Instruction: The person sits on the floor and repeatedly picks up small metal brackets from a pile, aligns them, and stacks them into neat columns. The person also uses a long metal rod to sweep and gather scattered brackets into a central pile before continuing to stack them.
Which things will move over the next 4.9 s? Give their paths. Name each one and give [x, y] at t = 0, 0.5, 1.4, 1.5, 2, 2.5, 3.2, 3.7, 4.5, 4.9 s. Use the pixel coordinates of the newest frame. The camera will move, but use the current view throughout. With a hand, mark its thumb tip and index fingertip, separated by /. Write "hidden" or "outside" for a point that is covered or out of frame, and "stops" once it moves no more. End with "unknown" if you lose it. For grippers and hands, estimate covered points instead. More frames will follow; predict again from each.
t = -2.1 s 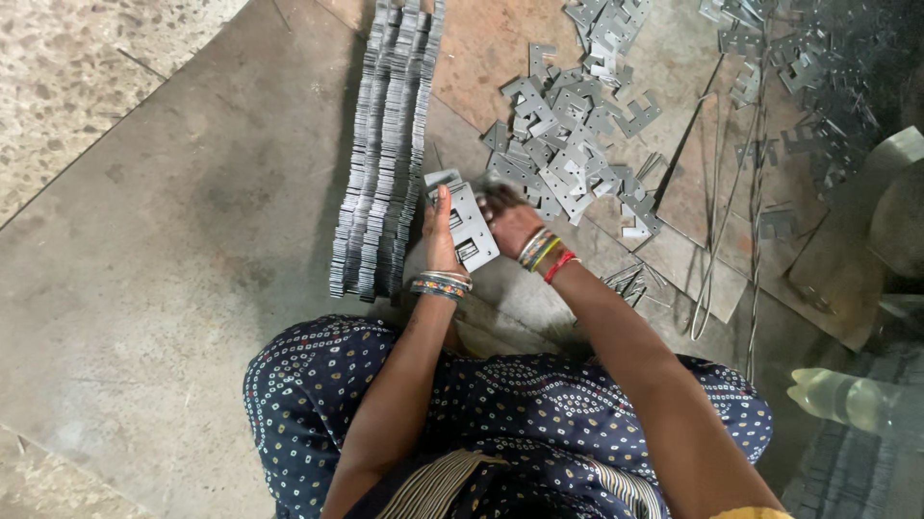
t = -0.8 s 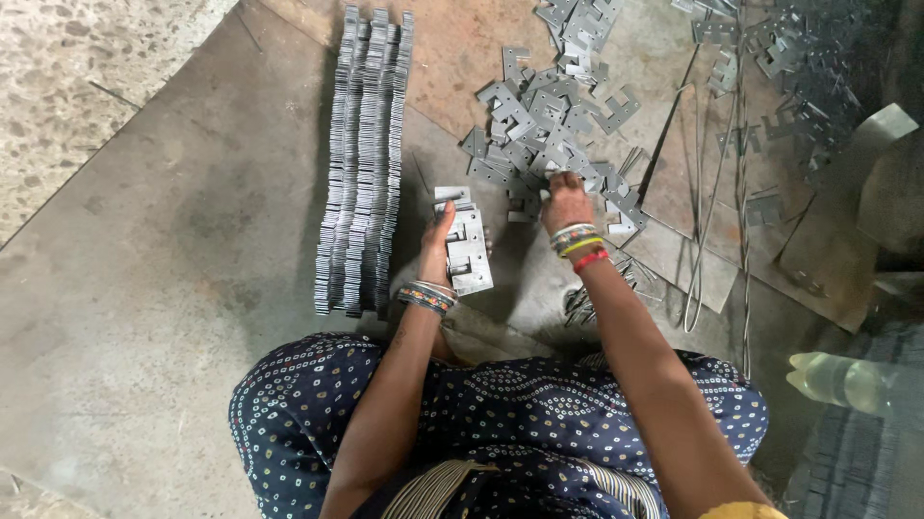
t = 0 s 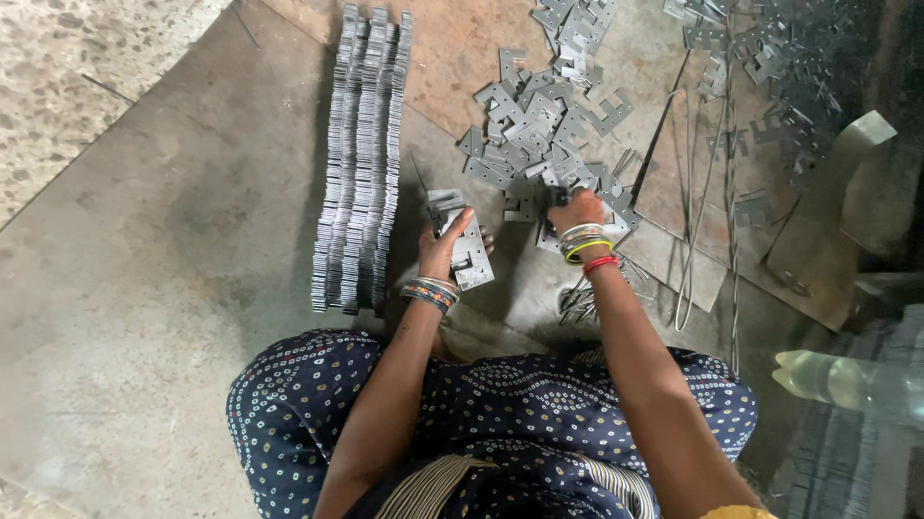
small stack of E-shaped metal plates: [462, 242] [470, 245] [478, 248] [478, 248] [477, 249] [476, 243] [474, 247] stops
left hand: [469, 211]/[465, 214] [470, 212]/[476, 216] [484, 230]/[483, 224] [482, 230]/[479, 223] [468, 216]/[480, 218] [456, 207]/[472, 210] [468, 214]/[473, 214] [481, 228]/[484, 223] [476, 216]/[480, 215] [474, 220]/[483, 221]
right hand: [559, 208]/[573, 200] [560, 237]/[569, 213] [557, 198]/[583, 182] [562, 192]/[581, 179] [540, 220]/[542, 195] [546, 243]/[538, 221] [545, 227]/[532, 206] [541, 237]/[567, 224] [544, 231]/[546, 212] [533, 224]/[535, 199]

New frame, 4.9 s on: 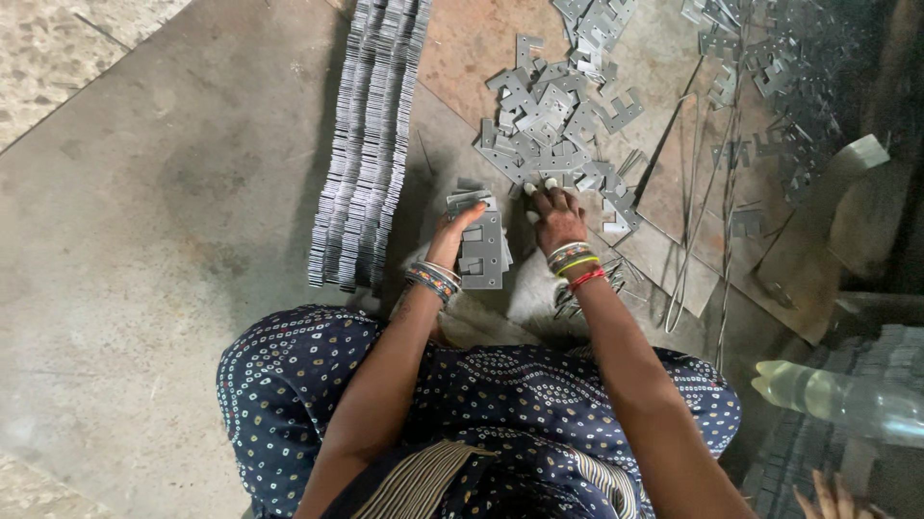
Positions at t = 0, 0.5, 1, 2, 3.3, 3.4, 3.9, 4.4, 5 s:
left hand: [480, 207]/[487, 209] [481, 206]/[483, 205] [482, 209]/[475, 202] [470, 208]/[484, 212] [467, 199]/[472, 196] [473, 203]/[473, 198] stops
right hand: [534, 217]/[538, 192] [544, 236]/[560, 207] [533, 226]/[560, 203] [509, 190]/[520, 176] [566, 233]/[564, 211] [565, 260]/[569, 232] [624, 288]/[625, 263] [633, 267]/[628, 247] [627, 293]/[627, 273]

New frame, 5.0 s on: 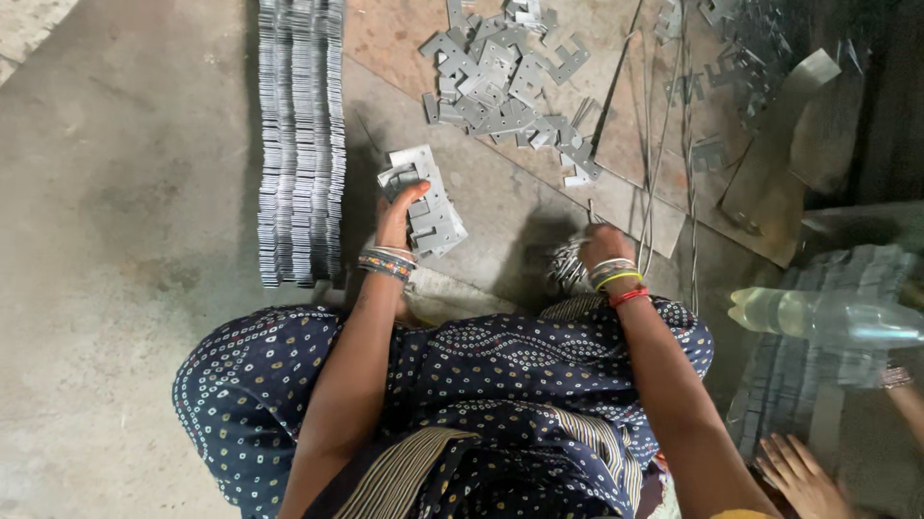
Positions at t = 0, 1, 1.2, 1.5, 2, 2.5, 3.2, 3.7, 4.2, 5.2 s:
small stack of E-shaped metal plates: [426, 202] [427, 200] [424, 200] [427, 200] [428, 204] [481, 241] [441, 217] [439, 213] [443, 213] [439, 205]
long row of stacked metal plates: [300, 123] [300, 123] [300, 123] [300, 123] [300, 123] [300, 123] [300, 123] [300, 123] [300, 123] [297, 79]
left hand: [422, 187]/[418, 179] [420, 185]/[414, 176] [421, 186]/[414, 176] [426, 186]/[417, 174] [444, 200]/[428, 180] [464, 267]/[472, 234] [394, 174]/[410, 161] [404, 177]/[417, 163] [391, 201]/[364, 166] [276, 219]/[278, 184]
right hand: [590, 249]/[588, 229] [609, 236]/[609, 224] [598, 236]/[596, 222] [590, 244]/[587, 226] [552, 281]/[547, 249] [486, 264]/[489, 216] [456, 245]/[488, 183] [449, 250]/[477, 185] [456, 244]/[462, 194] [457, 238]/[459, 187]

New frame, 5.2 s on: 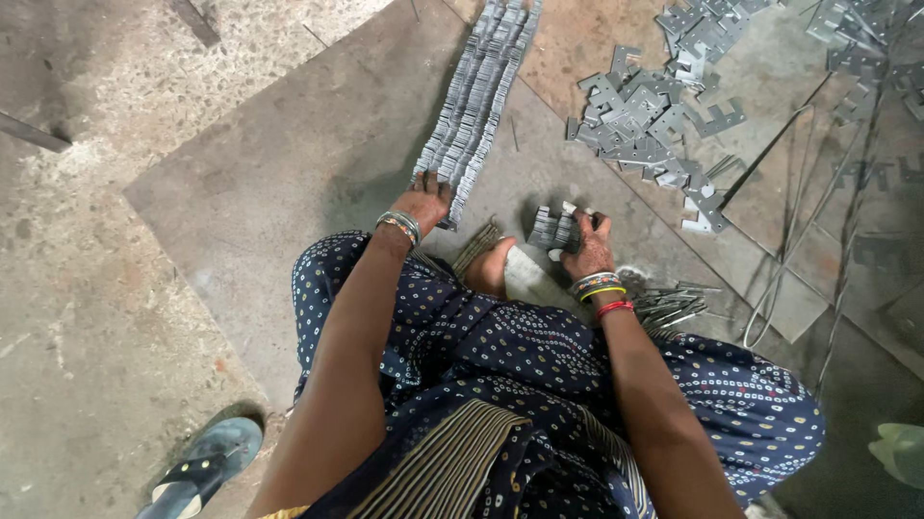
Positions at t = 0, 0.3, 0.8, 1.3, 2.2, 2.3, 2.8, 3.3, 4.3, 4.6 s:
long row of stacked metal plates: [474, 104] [471, 102] [465, 99] [468, 84] [466, 79] [467, 79] [456, 72] [474, 77] [462, 83] [466, 85]
left hand: [431, 203]/[441, 181] [432, 201]/[443, 178] [431, 199]/[445, 174] [441, 170]/[454, 147] [451, 172]/[455, 112] [451, 172]/[452, 105] [445, 170]/[455, 98] [447, 139]/[429, 135] [431, 189]/[427, 169] [438, 195]/[430, 171]
right hand: [562, 255]/[575, 210] [562, 255]/[575, 209] [563, 254]/[574, 208] [557, 252]/[573, 203] [558, 252]/[568, 229] [550, 243]/[559, 222] [466, 199]/[463, 175] [460, 196]/[478, 155] [480, 213]/[479, 192] [487, 217]/[482, 191]

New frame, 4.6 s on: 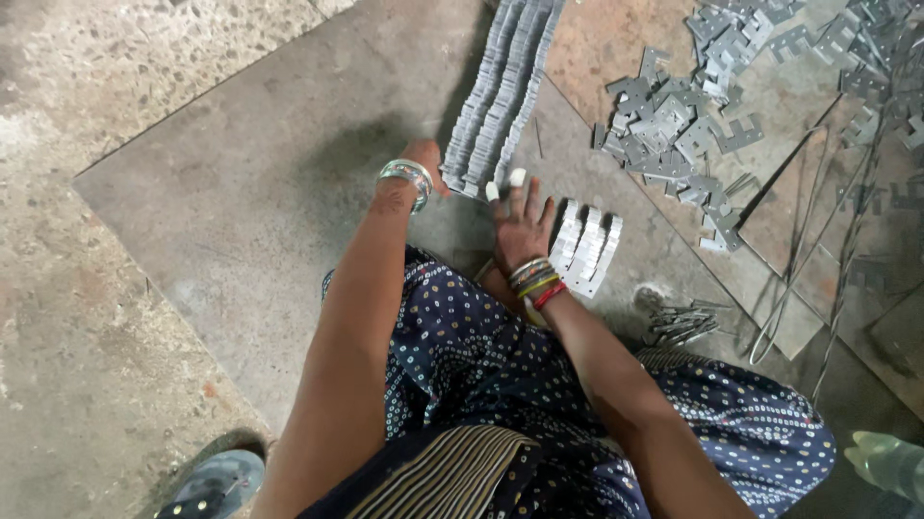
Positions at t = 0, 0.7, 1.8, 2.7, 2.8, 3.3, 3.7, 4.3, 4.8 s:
small stack of E-shaped metal plates: [585, 247] [585, 247] [588, 228] stops
left hand: [443, 191]/[434, 163] [447, 173]/[441, 158] [454, 170]/[442, 160] [450, 172]/[440, 154] [450, 173]/[441, 151] [452, 176]/[434, 176] [449, 174]/[437, 168] [451, 170]/[438, 158] [451, 179]/[432, 170]
right hand: [502, 223]/[497, 193] [504, 198]/[504, 175] [597, 258]/[604, 224] [541, 222]/[545, 201] [508, 211]/[508, 187] [476, 196]/[472, 183] [498, 207]/[494, 188] [502, 205]/[498, 185] [501, 225]/[499, 195]

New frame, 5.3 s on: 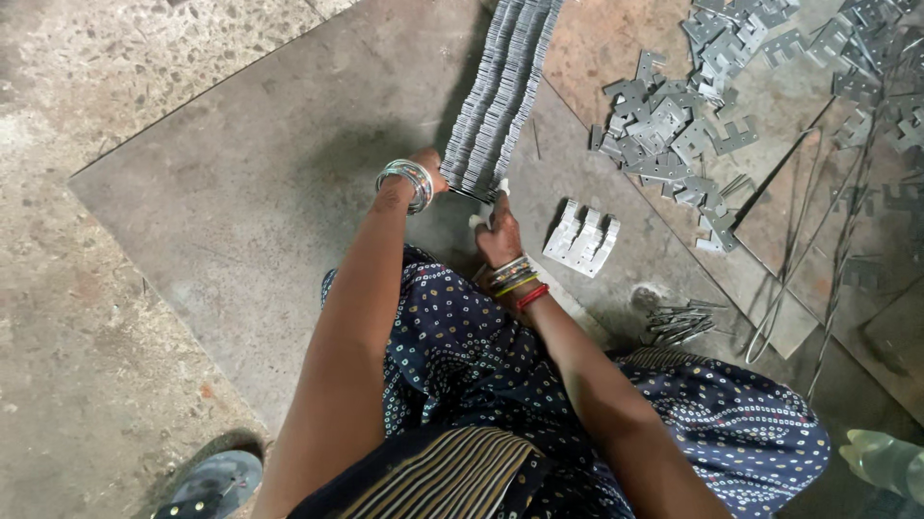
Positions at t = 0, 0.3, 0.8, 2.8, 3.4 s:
long twisted metal rod: [852, 209] [852, 209] [852, 209] outside [923, 268]
long row of stacked metal plates: [502, 81] [508, 82] [514, 79] [523, 98] [523, 98]
left hand: [446, 188]/[434, 170] [446, 191]/[436, 168] [470, 219]/[440, 145] [541, 235]/[540, 203] [558, 226]/[557, 200]
right hand: [481, 224]/[502, 191] [499, 229]/[510, 189] [488, 268]/[495, 230] [813, 377]/[832, 366] [820, 422]/[852, 425]

